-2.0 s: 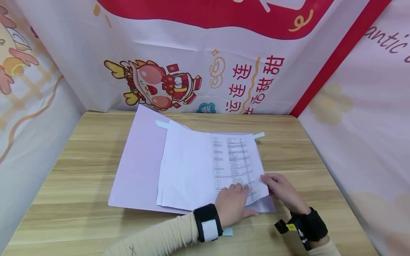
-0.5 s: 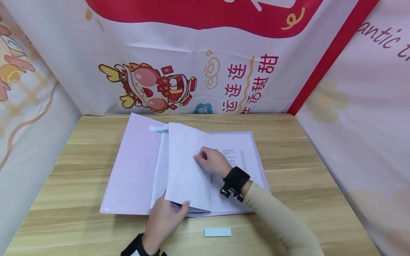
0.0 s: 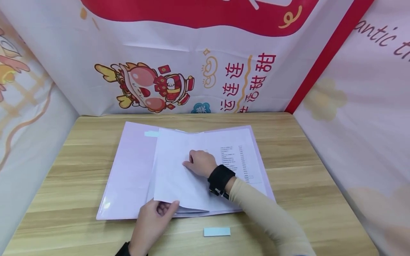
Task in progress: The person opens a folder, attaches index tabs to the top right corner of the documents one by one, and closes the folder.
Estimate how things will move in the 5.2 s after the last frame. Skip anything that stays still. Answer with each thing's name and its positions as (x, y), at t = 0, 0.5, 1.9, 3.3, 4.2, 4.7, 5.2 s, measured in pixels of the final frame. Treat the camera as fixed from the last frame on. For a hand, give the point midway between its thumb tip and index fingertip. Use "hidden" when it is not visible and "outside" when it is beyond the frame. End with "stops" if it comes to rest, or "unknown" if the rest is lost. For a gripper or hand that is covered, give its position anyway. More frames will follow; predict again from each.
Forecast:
light blue index tab pad: (217, 231) (217, 231) (217, 231) (216, 231) (222, 218) (220, 187) (215, 183)
left hand: (172, 204) (164, 196) (161, 192) (176, 200) (176, 196) (200, 178) (201, 181)
right hand: (185, 163) (184, 165) (186, 165) (221, 233) (229, 220) (226, 190) (219, 184)

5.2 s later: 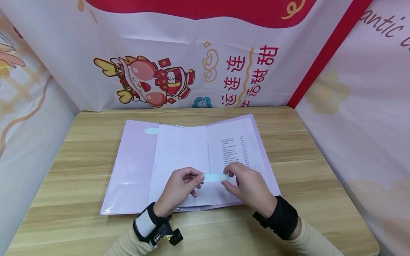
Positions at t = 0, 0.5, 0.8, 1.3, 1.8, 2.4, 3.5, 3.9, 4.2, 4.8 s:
light blue index tab pad: (216, 178) (214, 176) (214, 176) (214, 177) (214, 176) (214, 178) (213, 189) stops
left hand: (202, 176) (201, 176) (200, 176) (202, 177) (203, 178) (206, 176) (213, 191) (216, 196) (213, 194) (212, 194)
right hand: (220, 179) (216, 175) (215, 176) (219, 178) (218, 174) (217, 175) (219, 181) (222, 182) (224, 184) (228, 184)

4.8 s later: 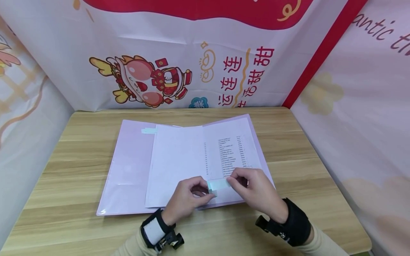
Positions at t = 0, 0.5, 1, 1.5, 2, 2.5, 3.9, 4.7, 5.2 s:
light blue index tab pad: (211, 189) (211, 190) (209, 192) (216, 212) (217, 220) (215, 224) (210, 226) stops
light blue index tab: (219, 184) (221, 184) (224, 183) (228, 178) (228, 178) (228, 179) (253, 132) (246, 130) (248, 134)
left hand: (210, 193) (209, 195) (208, 197) (216, 215) (215, 223) (208, 227) (234, 140) (235, 152) (239, 146)
right hand: (226, 183) (229, 183) (231, 180) (234, 175) (233, 176) (232, 176) (255, 133) (248, 131) (249, 135)

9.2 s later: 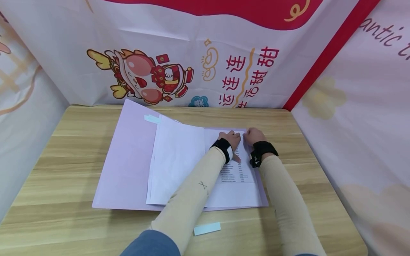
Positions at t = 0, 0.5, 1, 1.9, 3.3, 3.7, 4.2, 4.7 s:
left hand: (237, 150) (236, 151) (237, 150) (229, 150) (139, 165) (131, 186) (129, 194) (129, 194)
right hand: (244, 137) (245, 136) (245, 137) (244, 137) (175, 178) (157, 199) (146, 207) (144, 206)

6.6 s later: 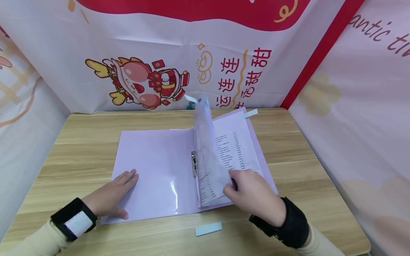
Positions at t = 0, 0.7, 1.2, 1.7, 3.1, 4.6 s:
printed white document pages: (217, 158) (229, 161) (228, 165) stops
left hand: (131, 197) (131, 197) (131, 197) (131, 196) (118, 171) (97, 174)
right hand: (230, 187) (260, 191) (261, 197) (258, 200) (244, 173) (194, 165)

